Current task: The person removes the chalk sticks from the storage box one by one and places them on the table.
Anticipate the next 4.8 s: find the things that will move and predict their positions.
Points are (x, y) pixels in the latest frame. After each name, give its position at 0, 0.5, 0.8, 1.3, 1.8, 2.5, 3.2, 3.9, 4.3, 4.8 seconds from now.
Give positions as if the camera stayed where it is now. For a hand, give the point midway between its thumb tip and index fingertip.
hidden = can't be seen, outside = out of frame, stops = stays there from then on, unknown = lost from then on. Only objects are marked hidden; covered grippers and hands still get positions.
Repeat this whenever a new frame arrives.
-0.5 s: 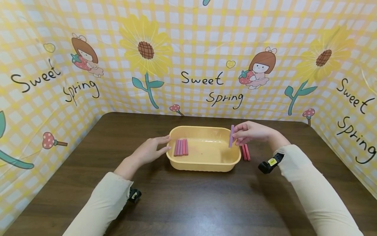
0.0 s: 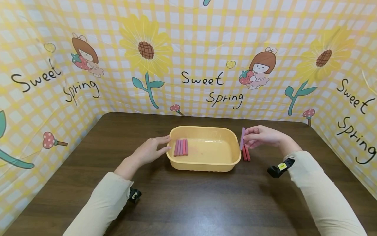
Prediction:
light purple chalk stick: (242, 138) (249, 142) (252, 145) (254, 148) (252, 150) stops
right hand: (236, 139) (243, 143) (246, 145) (247, 148) (246, 150) (246, 148) (233, 135) (213, 130) (203, 130) (195, 129)

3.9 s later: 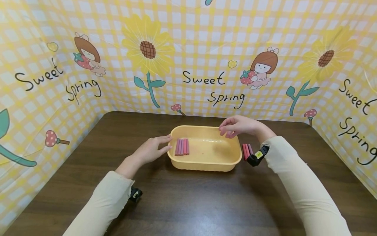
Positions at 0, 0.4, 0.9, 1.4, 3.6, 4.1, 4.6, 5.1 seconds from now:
pale pink chalk stick: (187, 146) (187, 146) (187, 146) (187, 146) (188, 146) (189, 146) (191, 142) (195, 140)
right hand: (214, 130) (204, 129) (196, 129) (190, 134) (183, 146) (184, 144) (186, 141) (188, 137)

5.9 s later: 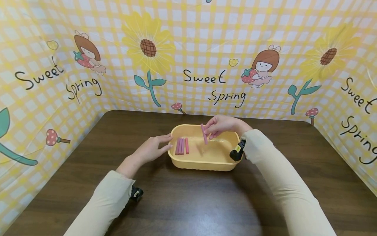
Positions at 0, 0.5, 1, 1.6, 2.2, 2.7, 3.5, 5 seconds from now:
pale pink chalk stick: (204, 134) (213, 135) (221, 136) (232, 138) (246, 139) (256, 143) (257, 149) (255, 150)
right hand: (198, 133) (206, 133) (215, 134) (225, 137) (239, 138) (248, 141) (249, 148) (236, 135)

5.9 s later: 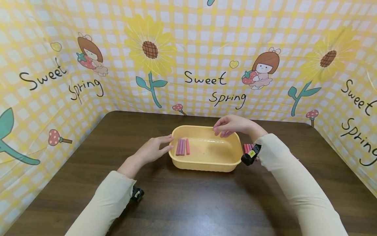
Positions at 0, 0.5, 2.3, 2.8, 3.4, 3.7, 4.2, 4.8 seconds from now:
bright pink chalk stick: (188, 147) (188, 147) (188, 147) (188, 147) (189, 147) (189, 145) (193, 139) (198, 134)
right hand: (208, 130) (197, 133) (183, 145) (182, 146) (183, 146) (184, 144) (187, 138) (192, 134)

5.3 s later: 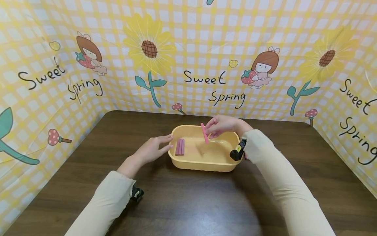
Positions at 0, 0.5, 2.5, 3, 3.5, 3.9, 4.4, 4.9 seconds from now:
bright pink chalk stick: (204, 132) (210, 133) (241, 137) (248, 141) (255, 145) (259, 147) (258, 149) (257, 150)
right hand: (198, 133) (204, 133) (235, 137) (241, 140) (248, 144) (251, 145) stops

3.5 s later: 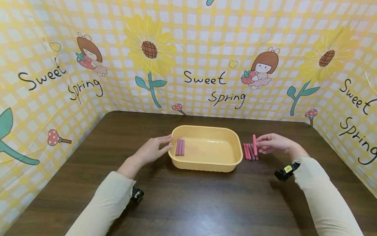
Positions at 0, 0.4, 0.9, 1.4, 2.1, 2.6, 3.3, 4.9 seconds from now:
right hand: (248, 144) (251, 146) (250, 148) (251, 149) (235, 133) (217, 130) (196, 133) (180, 143)

